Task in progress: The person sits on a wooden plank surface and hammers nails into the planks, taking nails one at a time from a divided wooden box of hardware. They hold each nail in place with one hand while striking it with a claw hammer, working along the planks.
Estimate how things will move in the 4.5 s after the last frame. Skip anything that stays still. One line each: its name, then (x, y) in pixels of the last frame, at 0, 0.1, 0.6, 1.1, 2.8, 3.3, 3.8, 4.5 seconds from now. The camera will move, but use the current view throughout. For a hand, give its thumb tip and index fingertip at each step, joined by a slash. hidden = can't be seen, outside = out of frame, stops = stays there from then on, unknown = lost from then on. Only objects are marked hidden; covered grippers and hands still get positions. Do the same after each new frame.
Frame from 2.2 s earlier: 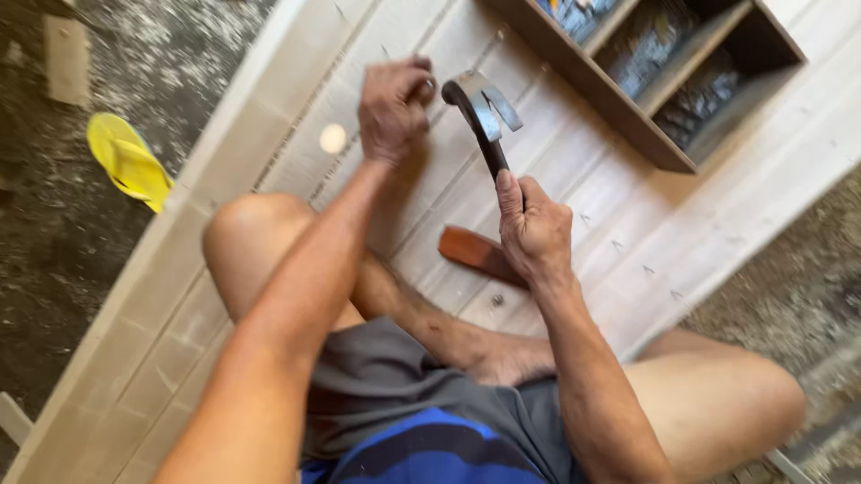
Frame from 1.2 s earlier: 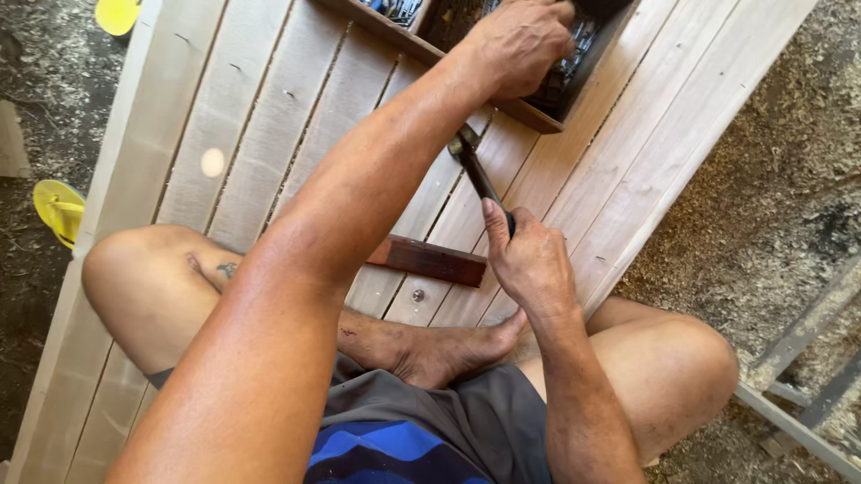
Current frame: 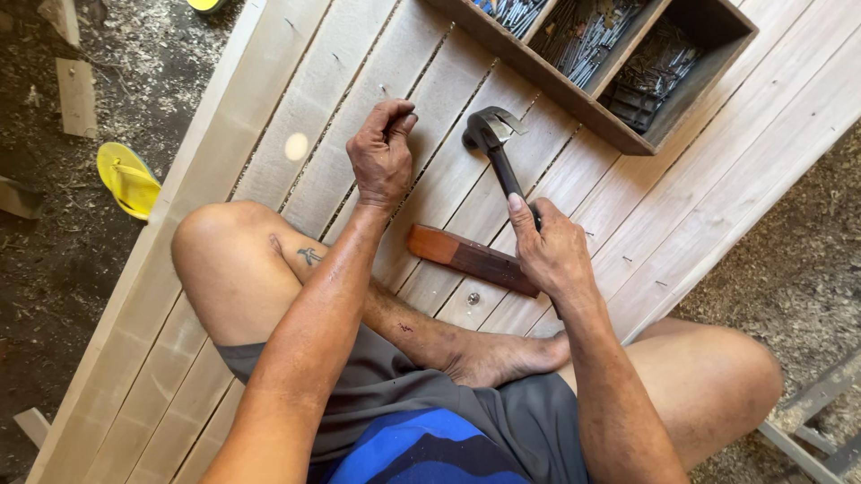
claw hammer: (499, 159) (499, 156) (488, 145) (476, 150) (582, 199) (578, 195) (589, 202) (590, 212)
small steel nail: (406, 114) (411, 114) (426, 118) (430, 117) (438, 120) stops
small steel nail: hidden hidden hidden hidden hidden hidden (501, 178) (528, 180)
left hand: (408, 116)/(409, 107) (411, 114)/(415, 109) (423, 114)/(423, 108) (431, 115)/(427, 107) unknown
right hand: (512, 197)/(521, 236) (512, 194)/(523, 232) (503, 187)/(512, 213) (487, 187)/(499, 208) (598, 224)/(608, 261) (596, 225)/(602, 260) (602, 231)/(596, 274) (605, 257)/(598, 286)

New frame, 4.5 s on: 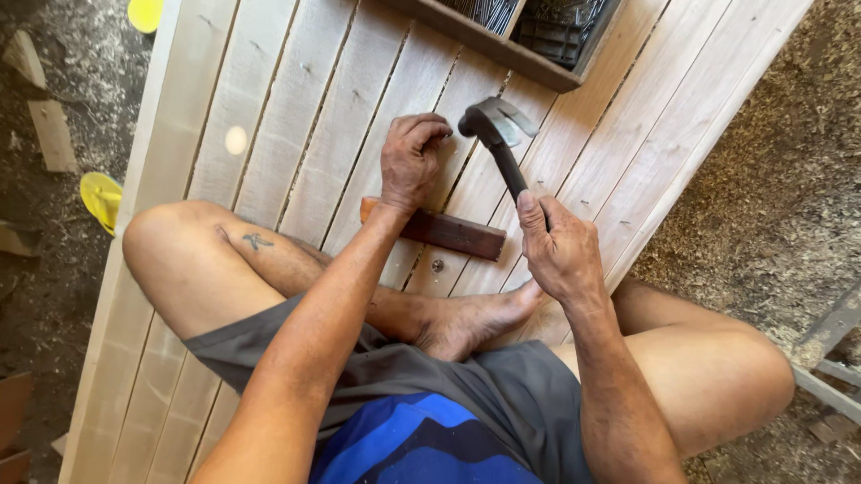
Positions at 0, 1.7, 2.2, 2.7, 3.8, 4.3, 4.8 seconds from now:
claw hammer: (503, 156) (504, 161) (526, 158) (512, 146) (513, 149) (490, 138) (450, 115)
small steel nail: (443, 136) hidden hidden (400, 126) stops
small steel nail: hidden hidden hidden hidden hidden (352, 73) (395, 106)
left hand: (440, 135)/(446, 129) (479, 44)/(486, 33) unknown
right hand: (521, 197)/(530, 229) (520, 198)/(536, 219) (532, 178)/(549, 211) (519, 173)/(540, 207) (517, 175)/(537, 208) (506, 181)/(527, 212) (461, 151)/(487, 182)

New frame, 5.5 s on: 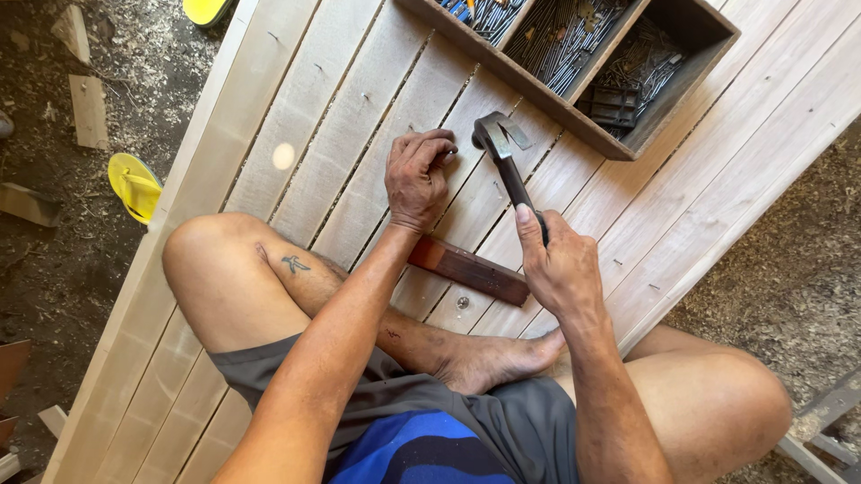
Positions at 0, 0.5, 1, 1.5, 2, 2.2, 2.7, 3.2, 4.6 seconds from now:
claw hammer: (507, 167) (488, 184) (493, 190) (553, 252) (725, 352) (746, 384) outside outside (744, 418)
reddish-brown wooden block: (465, 269) (465, 269) (465, 269) (449, 259) (587, 278) (619, 264) (649, 324) (622, 316) (592, 307)
small steel nail: (451, 152) (465, 166) (479, 181) (494, 195) stops
left hand: (448, 150)/(453, 150) (452, 156)/(452, 147) (449, 160)/(450, 152) (472, 312)/(496, 272) (613, 342)/(643, 323) (640, 321)/(662, 317) (672, 360)/(691, 358) (650, 351)/(665, 343) (625, 340)/(647, 327)
right hand: (519, 209)/(532, 242) (499, 221)/(517, 249) (499, 226)/(517, 242) (558, 292)/(565, 312) (700, 400)/(654, 386) (721, 425)/(666, 418) outside outside (698, 455)/(667, 413)

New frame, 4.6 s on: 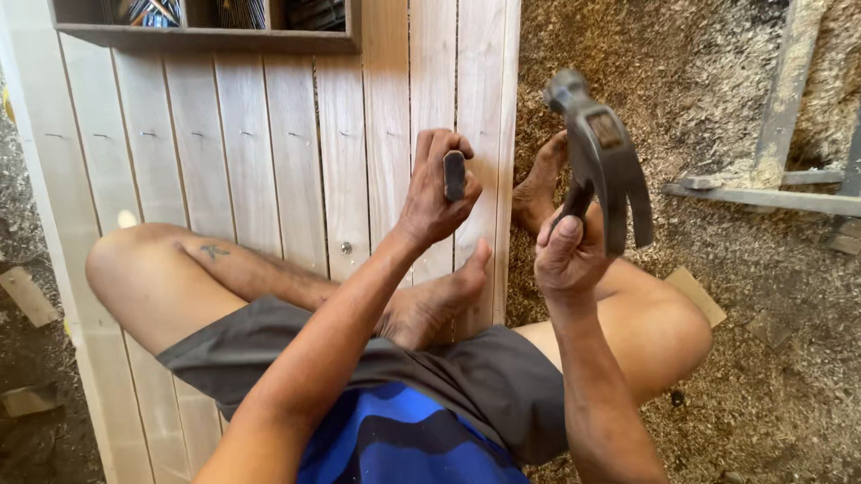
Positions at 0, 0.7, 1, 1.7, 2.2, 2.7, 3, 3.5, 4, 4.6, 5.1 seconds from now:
claw hammer: (589, 168) (513, 156) (574, 139) (469, 130) (483, 129) (467, 134) (494, 139) (460, 235) (454, 240) (497, 221) (421, 123)
reddish-brown wooden block: (455, 176) (443, 197) (444, 208) (444, 208) (452, 218) (361, 176) (363, 174) (424, 177) (439, 205) (422, 191) (422, 199)
left hand: (465, 176)/(465, 150) (460, 192)/(459, 174) (457, 201)/(458, 181) (460, 196)/(459, 182) (467, 199)/(463, 179) (385, 172)/(377, 149) (395, 173)/(386, 151) (442, 184)/(431, 158) (453, 204)/(442, 180) (445, 184)/(425, 153) (433, 183)/(422, 154)
right hand: (565, 223)/(548, 214) (520, 187)/(529, 218) (559, 206)/(546, 193) (493, 163)/(498, 173) (487, 185)/(491, 195) (487, 170)/(495, 185) (511, 194)/(509, 222) (492, 269)/(505, 262) (488, 267)/(497, 265) (515, 267)/(512, 249) (448, 154)/(453, 157)

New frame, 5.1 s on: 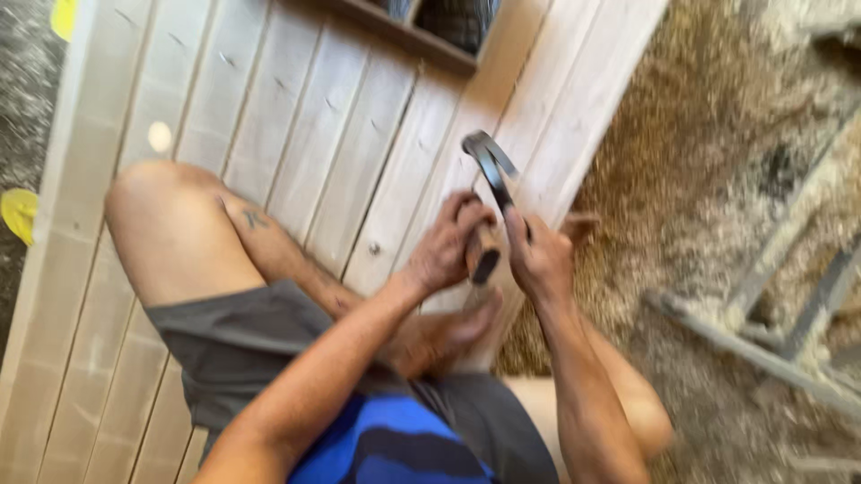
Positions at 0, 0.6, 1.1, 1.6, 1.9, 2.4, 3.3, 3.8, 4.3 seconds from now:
claw hammer: (495, 177) (514, 180) (524, 204) (520, 283) (481, 262) (450, 157) (459, 159) (474, 135) (428, 252)
reddish-brown wooden block: (482, 253) (431, 296) (412, 194) (443, 215) (435, 222) (441, 227) (318, 179) (394, 203) (388, 197)
left hand: (488, 238)/(493, 210) (449, 267)/(452, 252) (427, 199)/(429, 180) (453, 215)/(449, 189) (446, 212)/(446, 190) (444, 213)/(444, 188) (355, 180)/(345, 157) (395, 199)/(391, 169) (398, 191)/(392, 168)
right hand: (512, 218)/(507, 217) (519, 235)/(516, 253) (532, 267)/(519, 287) (537, 342)/(533, 312) (507, 307)/(508, 292) (471, 189)/(480, 205) (466, 192)/(480, 219) (482, 199)/(474, 227) (437, 300)/(449, 306)

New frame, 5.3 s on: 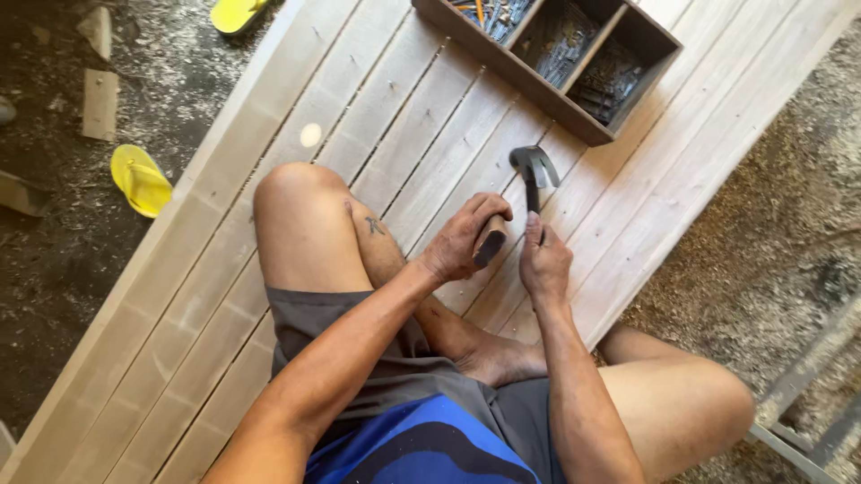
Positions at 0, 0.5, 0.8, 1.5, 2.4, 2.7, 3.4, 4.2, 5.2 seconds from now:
claw hammer: (533, 183) (557, 196) (531, 183) (597, 307) (524, 150) (499, 158) (502, 157) (352, 81) (352, 54)
reddish-brown wooden block: (490, 241) (443, 192) (469, 186) (475, 213) (482, 216) (471, 229) (286, 64) (308, 81) (300, 84)
left hand: (502, 240)/(509, 212) (457, 196)/(463, 175) (472, 202)/(482, 174) (478, 213)/(482, 186) (477, 219)/(484, 185) (476, 227)/(480, 190) (314, 82)/(311, 55) (307, 92)/(321, 58) (307, 98)/(307, 57)
right hand: (531, 215)/(529, 238) (542, 234)/(535, 237) (537, 222)/(535, 254) (577, 328)/(557, 314) (519, 197)/(516, 209) (505, 192)/(515, 215) (505, 188)/(514, 221) (373, 122)/(399, 148) (370, 94)/(399, 123)

